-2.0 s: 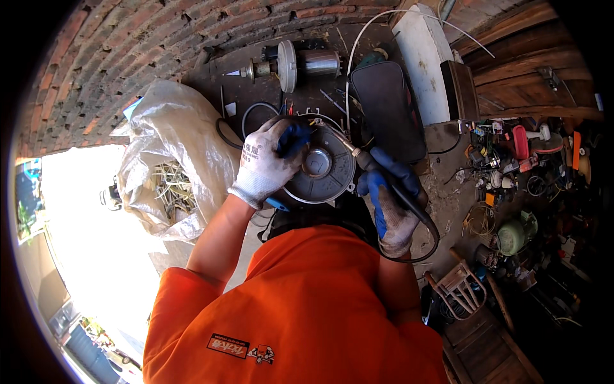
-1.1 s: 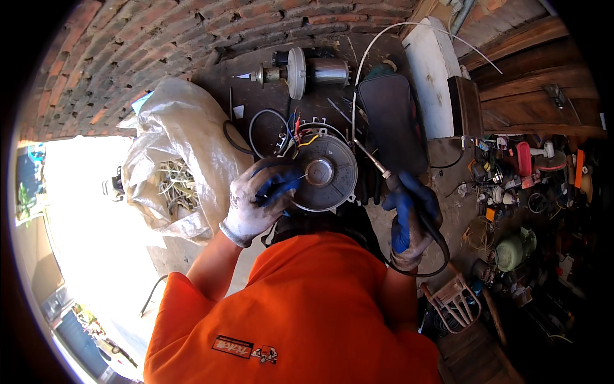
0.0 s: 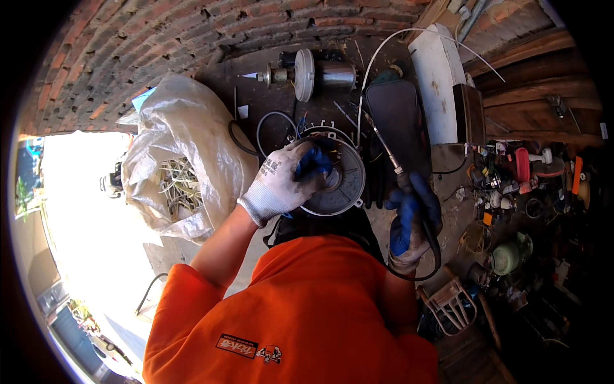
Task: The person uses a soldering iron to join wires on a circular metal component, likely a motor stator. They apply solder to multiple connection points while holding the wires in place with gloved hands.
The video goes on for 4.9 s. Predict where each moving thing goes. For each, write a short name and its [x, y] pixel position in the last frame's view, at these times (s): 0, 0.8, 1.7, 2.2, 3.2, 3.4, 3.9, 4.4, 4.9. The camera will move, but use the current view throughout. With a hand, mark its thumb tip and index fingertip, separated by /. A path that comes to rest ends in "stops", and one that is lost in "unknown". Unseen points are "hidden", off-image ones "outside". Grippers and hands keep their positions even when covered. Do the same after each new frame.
soldering iron with black handle: [403, 180] [408, 151] [338, 117] [348, 111] [380, 147] [419, 151] [369, 127] [379, 125] [372, 130]
red motor lead wires: hidden hidden [316, 150] [318, 142] [305, 141] [305, 141] [305, 141] [308, 157] [306, 158]
left hand: [320, 178]/[318, 152] [312, 146]/[307, 136] [318, 167]/[309, 123] [307, 159]/[303, 130] [280, 188]/[279, 162] [286, 180]/[290, 149] [294, 172]/[299, 144] [290, 180]/[298, 153] [290, 174]/[297, 150]
right hand: [413, 205]/[415, 176] [395, 182]/[408, 153] [330, 156]/[327, 121] [343, 151]/[344, 116] [360, 186]/[372, 168] [386, 185]/[409, 160] [333, 162]/[361, 117] [357, 146]/[372, 116] [317, 172]/[344, 131]

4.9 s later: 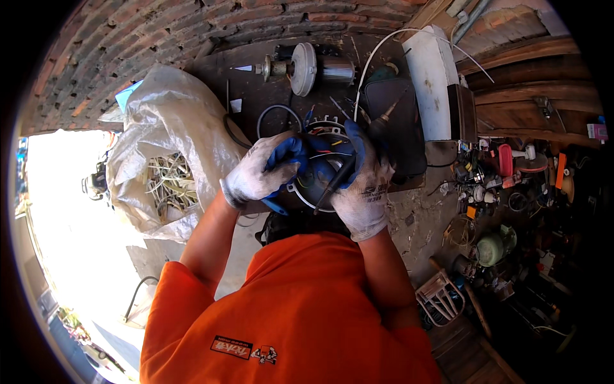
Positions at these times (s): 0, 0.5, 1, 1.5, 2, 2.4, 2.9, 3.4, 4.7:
soldering iron with black handle: [378, 127] [370, 120] [374, 139] [376, 138] [377, 125] [371, 117] [421, 144] [424, 183] [394, 163]
left hand: [295, 170]/[302, 145] [303, 166]/[309, 137] [296, 182]/[306, 152] [304, 179]/[314, 151] [304, 176]/[312, 149] [292, 175]/[304, 150] [310, 174]/[312, 152] [312, 178]/[318, 157] [318, 178]/[314, 160]
right hand: [321, 168]/[350, 126] [315, 160]/[342, 119] [328, 185]/[339, 156] [348, 181]/[354, 155] [336, 175]/[342, 140] [333, 164]/[335, 131] [390, 187]/[401, 155] [444, 198]/[437, 172] [417, 166]/[408, 152]

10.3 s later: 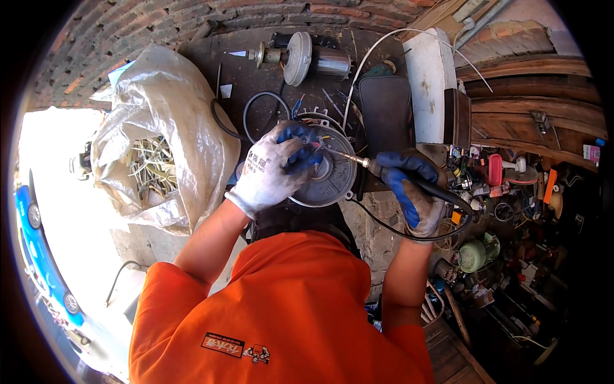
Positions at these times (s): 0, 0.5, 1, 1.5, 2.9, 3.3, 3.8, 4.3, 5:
thin piece of solder wire: hidden [285, 149] [284, 146] [279, 148] [313, 150] stops
left hand: [307, 168]/[311, 148] [270, 170]/[269, 147] [258, 174]/[274, 150] [251, 164]/[257, 133] [293, 168]/[288, 146] stops

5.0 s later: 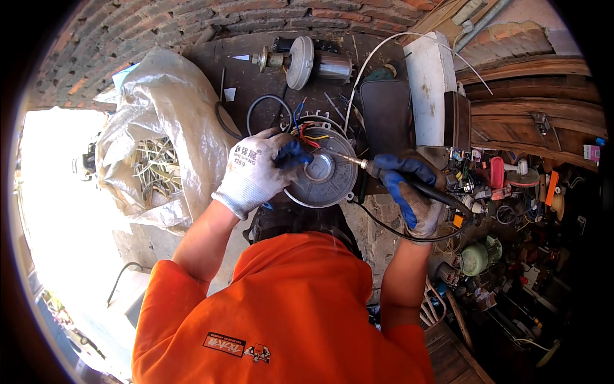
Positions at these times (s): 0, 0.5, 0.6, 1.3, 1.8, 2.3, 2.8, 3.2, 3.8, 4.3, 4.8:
soldering iron with black handle: [373, 169] [372, 169] [372, 169] [373, 169] [376, 162] [430, 169] [379, 191] [392, 191] [416, 175] [410, 204] [377, 217]
thin piece of solder wire: [315, 151] [314, 152] [314, 152] [305, 150] [257, 142] [266, 156] [336, 211] [324, 199] [292, 164] [289, 172] [287, 180]
left hand: [296, 170]/[291, 146] [298, 169]/[292, 146] [297, 168]/[293, 145] [278, 170]/[280, 142] [230, 157]/[238, 142] [241, 169]/[254, 140] [301, 221]/[322, 195] [302, 211]/[317, 182] [256, 185]/[267, 162] [277, 190]/[283, 165] [276, 171]/[284, 149]
right hand: [387, 182]/[394, 165] [387, 181]/[393, 166] [387, 180]/[392, 166] [389, 182]/[397, 169] [392, 171]/[392, 153] [447, 203]/[446, 164] [315, 233]/[373, 202] [352, 211]/[361, 212] [397, 216]/[415, 186] [400, 239]/[426, 204] [391, 238]/[388, 211]

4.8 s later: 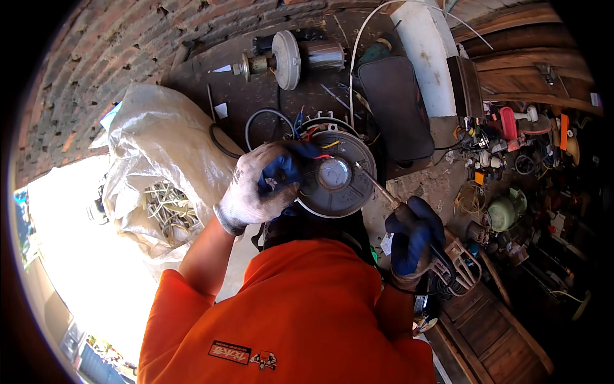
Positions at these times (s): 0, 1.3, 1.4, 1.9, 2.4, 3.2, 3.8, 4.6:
soldering iron with black handle: [404, 213] [380, 205] stops
thin piece of solder wire: [304, 195] [310, 165] [310, 165] [310, 165] [312, 164] [314, 163] stops
left hand: [291, 188]/[292, 163] [291, 183]/[292, 151] [291, 183]/[293, 152] [291, 181]/[291, 148] [291, 180]/[294, 150] [295, 182]/[296, 150] [296, 179]/[294, 147] [293, 175]/[295, 151]
right hand: [421, 234]/[413, 203] [398, 225]/[393, 193] [398, 224]/[394, 193] [396, 225]/[393, 193] [395, 227]/[393, 195] [395, 226]/[394, 193] [388, 221]/[387, 199] [388, 223]/[391, 199]

